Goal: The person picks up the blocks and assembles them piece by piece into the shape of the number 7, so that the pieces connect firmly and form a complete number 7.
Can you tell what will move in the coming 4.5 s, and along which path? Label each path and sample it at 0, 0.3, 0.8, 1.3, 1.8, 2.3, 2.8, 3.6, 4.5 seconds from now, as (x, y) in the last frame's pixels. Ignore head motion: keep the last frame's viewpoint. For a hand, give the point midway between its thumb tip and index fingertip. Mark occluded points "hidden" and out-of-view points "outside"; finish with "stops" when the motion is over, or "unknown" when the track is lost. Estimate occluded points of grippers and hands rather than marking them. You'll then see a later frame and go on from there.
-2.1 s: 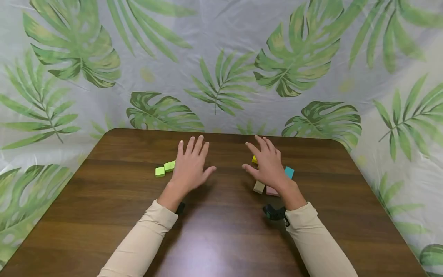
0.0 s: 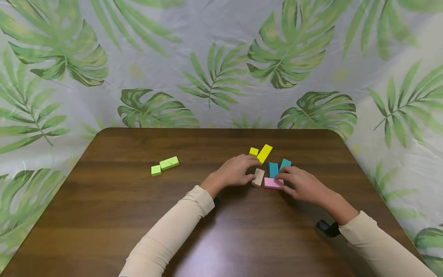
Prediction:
natural wood block: (258, 178) (258, 178) (259, 178) (253, 180) (252, 180) (252, 181) (246, 182) (226, 190) (209, 201)
pink block: (274, 183) (274, 183) (274, 184) (277, 187) (275, 188) (273, 188) (272, 190) (268, 192) (265, 191)
left hand: (260, 169) (261, 170) (262, 178) (256, 182) (255, 180) (255, 179) (249, 182) (230, 190) (213, 200)
right hand: (279, 184) (280, 184) (278, 186) (280, 188) (279, 188) (278, 188) (276, 191) (273, 193) (270, 191)

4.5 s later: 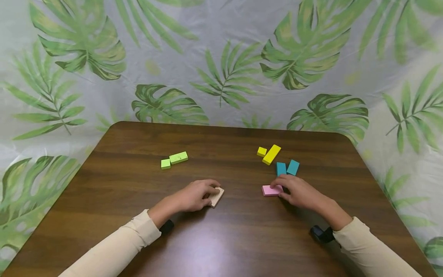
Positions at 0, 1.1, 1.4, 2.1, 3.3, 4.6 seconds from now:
pink block: (272, 190) (258, 184) (252, 181) (245, 175) (231, 173) (225, 183)
right hand: (277, 191) (262, 183) (255, 177) (248, 172) (234, 170) (228, 177)

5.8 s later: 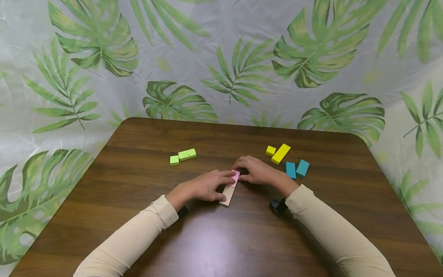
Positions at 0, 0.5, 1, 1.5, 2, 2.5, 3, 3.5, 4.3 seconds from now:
teal block: (291, 170) (291, 170) (291, 170) (291, 170) (291, 170) (290, 172) (291, 173) (288, 173) (285, 179)

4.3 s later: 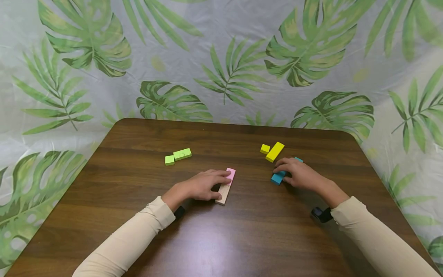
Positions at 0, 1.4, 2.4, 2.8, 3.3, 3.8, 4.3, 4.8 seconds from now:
teal block: (279, 176) (257, 173) (243, 164) (238, 165) stops
right hand: (280, 175) (260, 171) (245, 163) (240, 164) stops

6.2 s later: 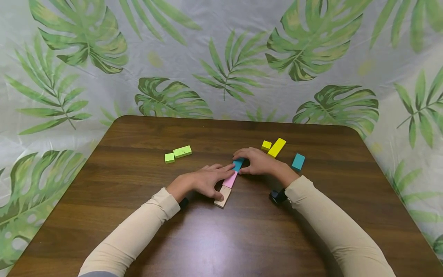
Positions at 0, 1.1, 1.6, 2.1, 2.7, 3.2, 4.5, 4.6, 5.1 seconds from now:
long yellow block: (276, 148) (276, 148) (276, 148) (276, 148) (276, 148) (276, 148) (273, 156) (271, 161) (264, 170)
left hand: (234, 182) (232, 191) (227, 198) (232, 182) stops

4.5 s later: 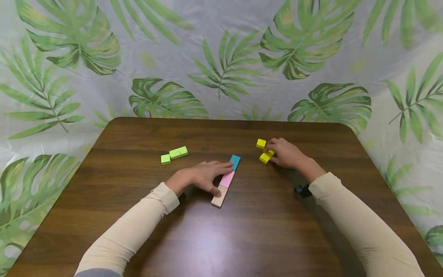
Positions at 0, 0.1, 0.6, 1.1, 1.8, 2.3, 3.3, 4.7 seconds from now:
long yellow block: (269, 155) (267, 160) (260, 169) (255, 169) (248, 162) (250, 153) (249, 151) (238, 153)
right hand: (270, 156) (268, 160) (262, 170) (256, 170) (249, 162) (251, 153) (250, 150) (240, 153)

